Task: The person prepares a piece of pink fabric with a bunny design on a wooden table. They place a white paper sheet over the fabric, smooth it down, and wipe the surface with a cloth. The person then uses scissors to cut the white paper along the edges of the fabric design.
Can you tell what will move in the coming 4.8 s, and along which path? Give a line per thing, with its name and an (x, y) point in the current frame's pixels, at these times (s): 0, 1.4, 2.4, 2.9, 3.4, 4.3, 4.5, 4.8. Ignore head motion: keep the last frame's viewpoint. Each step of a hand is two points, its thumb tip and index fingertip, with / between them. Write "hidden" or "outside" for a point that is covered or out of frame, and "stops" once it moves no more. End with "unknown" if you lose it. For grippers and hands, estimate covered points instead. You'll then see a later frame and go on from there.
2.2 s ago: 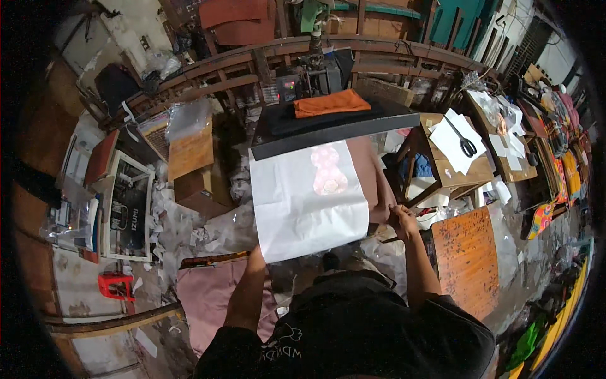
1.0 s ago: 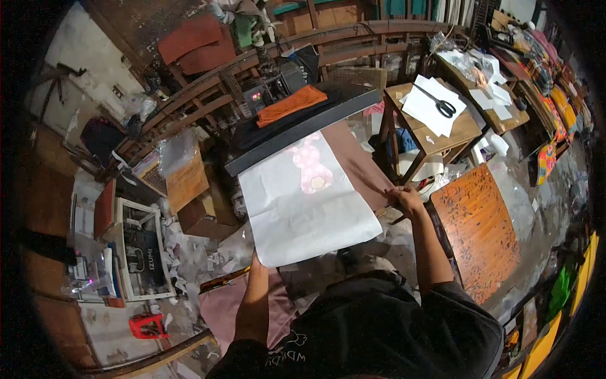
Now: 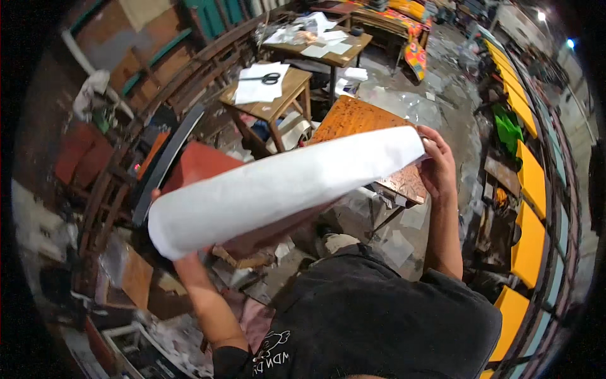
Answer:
white paper sheet with bunny print: (289, 185) (371, 141) (370, 144) (370, 141) (373, 131) (347, 133) (333, 138) (333, 138)
dusty pink fabric shirt: (284, 223) (376, 166) (373, 167) (415, 152) stops
left hand: (161, 211)/(163, 194) (317, 155)/(317, 150) (308, 157)/(305, 156) (317, 205)/(313, 204) (301, 236)/(298, 237) (300, 276)/(300, 277) (306, 281)/(308, 284) (311, 289)/(314, 292)
right hand: (427, 142)/(419, 128) (420, 198)/(419, 197) (415, 209)/(417, 211) (406, 159)/(413, 146) (397, 162)/(398, 160) (327, 130)/(328, 130) (281, 81)/(281, 82) (273, 80)/(273, 78)

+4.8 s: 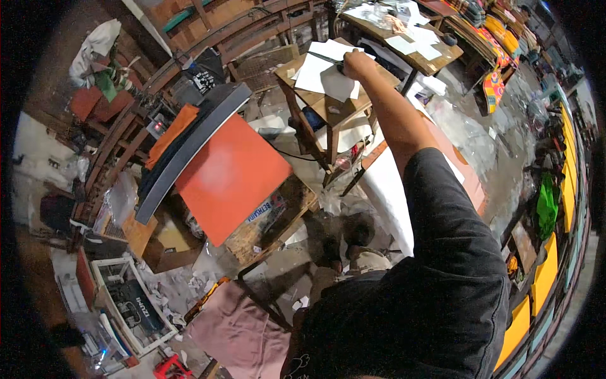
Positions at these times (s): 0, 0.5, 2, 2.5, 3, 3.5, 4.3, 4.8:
white paper sheet with bunny print: (393, 189) (393, 189) (437, 202) (438, 202) (440, 203) (446, 201) stops
black-handled scissors: (336, 63) (370, 57) (459, 246) (456, 240) (453, 234) (453, 234) (447, 235) (447, 237)
left hand: (309, 300)/(311, 302) (300, 290)/(303, 293) (394, 249)/(383, 242) (403, 246)/(389, 236) (401, 253)/(392, 250) (406, 264)/(400, 265) stops
right hand: (347, 67)/(347, 63) (373, 67)/(383, 62) (459, 251)/(459, 262) (456, 242)/(454, 255) (451, 237)/(452, 249) (451, 236)/(451, 249) (446, 240)/(447, 250) (446, 242)/(447, 252)

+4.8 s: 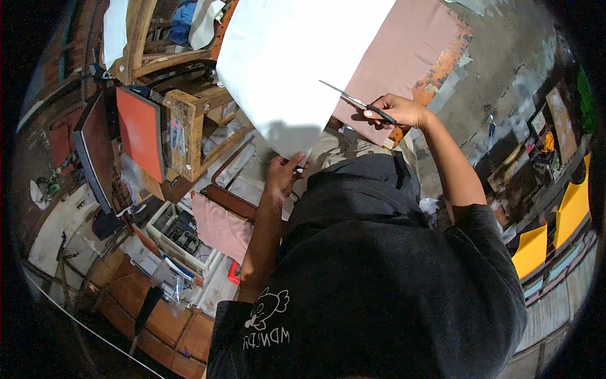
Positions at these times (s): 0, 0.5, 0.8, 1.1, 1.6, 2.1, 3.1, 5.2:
black-handled scissors: (364, 105) (357, 99) (352, 98) (353, 99) (344, 93) (343, 93) (329, 85) (314, 80)
right hand: (365, 114)/(381, 125) (356, 107)/(374, 120) (352, 106)/(372, 117) (353, 109)/(372, 117) (342, 102)/(366, 114) (342, 103)/(364, 114) (327, 93)/(351, 107) (311, 88)/(338, 92)

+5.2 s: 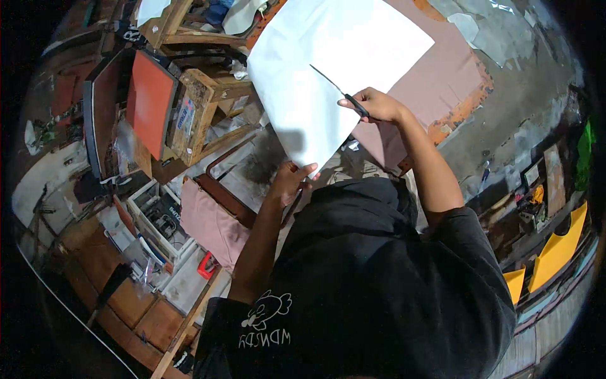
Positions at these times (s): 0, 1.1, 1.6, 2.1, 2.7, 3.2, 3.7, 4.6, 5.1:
black-handled scissors: (345, 96) (388, 122) (384, 122) (324, 128) (333, 138) (312, 109) (303, 103) (300, 93) (303, 94)
left hand: (316, 165)/(315, 164) (287, 150)/(297, 146) (268, 107)/(264, 97) (249, 88)/(258, 84) (244, 81)/(245, 76) (235, 78)/(238, 75) (230, 78)/(237, 74) (239, 81)/(244, 82) (238, 82)/(244, 82)
right hand: (341, 103)/(364, 113) (388, 131)/(396, 147) (380, 131)/(381, 148) (319, 132)/(314, 148) (323, 139)/(317, 152) (310, 110)/(306, 133) (295, 104)/(289, 126) (289, 94)/(286, 114) (291, 95)/(288, 115)

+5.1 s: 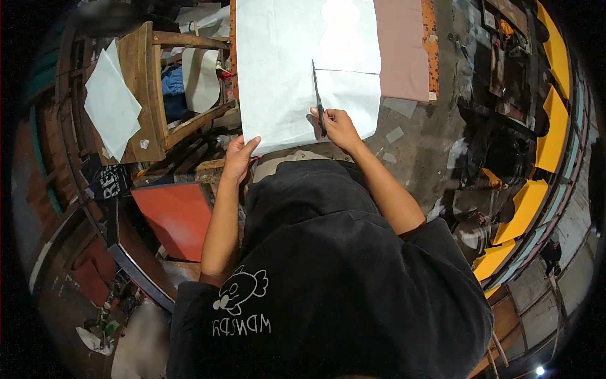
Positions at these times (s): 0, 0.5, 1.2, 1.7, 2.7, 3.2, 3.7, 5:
black-handled scissors: (319, 102) (318, 97) (316, 90) (316, 85) (313, 77) (311, 71) (310, 65) (305, 55)
right hand: (313, 110)/(322, 129) (311, 105)/(321, 123) (310, 97)/(318, 117) (308, 91)/(318, 112) (304, 83)/(316, 104) (302, 77)/(313, 100) (301, 69)/(314, 95) (296, 60)/(307, 82)

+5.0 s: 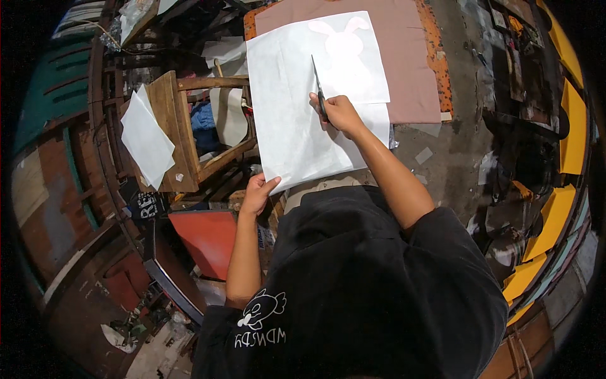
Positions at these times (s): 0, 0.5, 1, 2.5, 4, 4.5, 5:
white paper sheet with bunny print: (314, 99) (313, 98) (314, 98) (310, 100) (311, 89) (321, 60) (321, 61)
black-handled scissors: (319, 90) (319, 87) (318, 82) (311, 70) (314, 68) hidden hidden
left hand: (279, 179)/(282, 174) (279, 181)/(282, 175) (280, 181)/(283, 176) (281, 185)/(283, 179) (267, 87)/(263, 78) (333, 77)/(330, 57) (332, 81)/(325, 60)
right hand: (311, 96)/(324, 116) (311, 92)/(324, 114) (311, 89)/(324, 110) (303, 77)/(316, 100) (308, 75)/(319, 94) (336, 81)/(336, 88) (344, 84)/(340, 85)

